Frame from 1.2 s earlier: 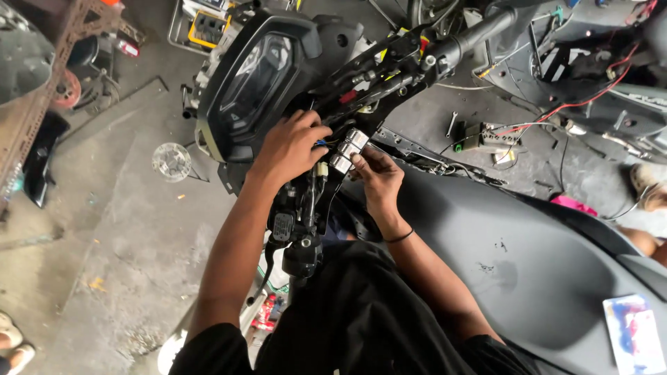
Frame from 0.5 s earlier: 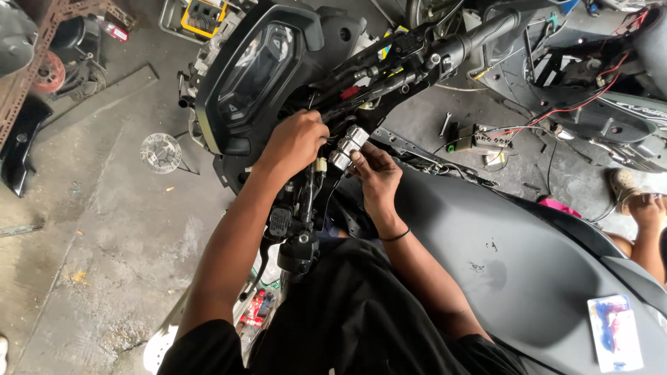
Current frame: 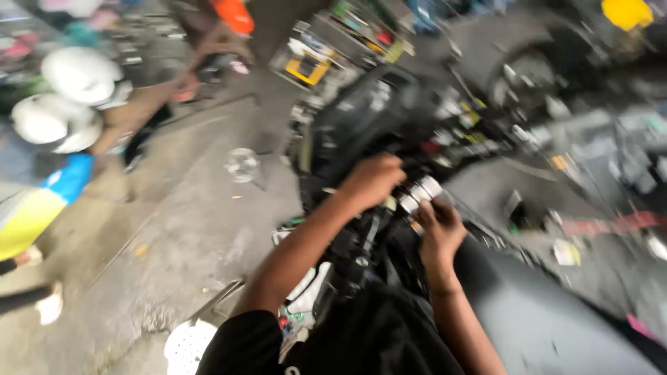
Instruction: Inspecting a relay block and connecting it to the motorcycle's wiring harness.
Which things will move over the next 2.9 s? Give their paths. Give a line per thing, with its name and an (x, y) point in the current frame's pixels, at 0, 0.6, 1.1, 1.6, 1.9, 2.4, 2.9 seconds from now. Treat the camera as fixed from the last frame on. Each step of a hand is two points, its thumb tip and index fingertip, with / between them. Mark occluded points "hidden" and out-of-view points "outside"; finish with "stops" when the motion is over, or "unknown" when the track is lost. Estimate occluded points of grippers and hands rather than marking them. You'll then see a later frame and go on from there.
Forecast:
silver three-unit relay block: (420, 195) (418, 196) (417, 195) (420, 197) (420, 195) (431, 203) hidden
left hand: (399, 182)/(395, 183) (397, 180)/(396, 182) (390, 179)/(391, 185) (388, 179)/(391, 185) (387, 180)/(389, 186) (430, 185)/(425, 194) (420, 256)/(414, 245)
right hand: (423, 200)/(433, 199) (423, 200)/(431, 201) (423, 203)/(429, 202) (425, 205)/(432, 201) (426, 205)/(433, 203) (404, 214)/(444, 188) (437, 242)/(463, 243)

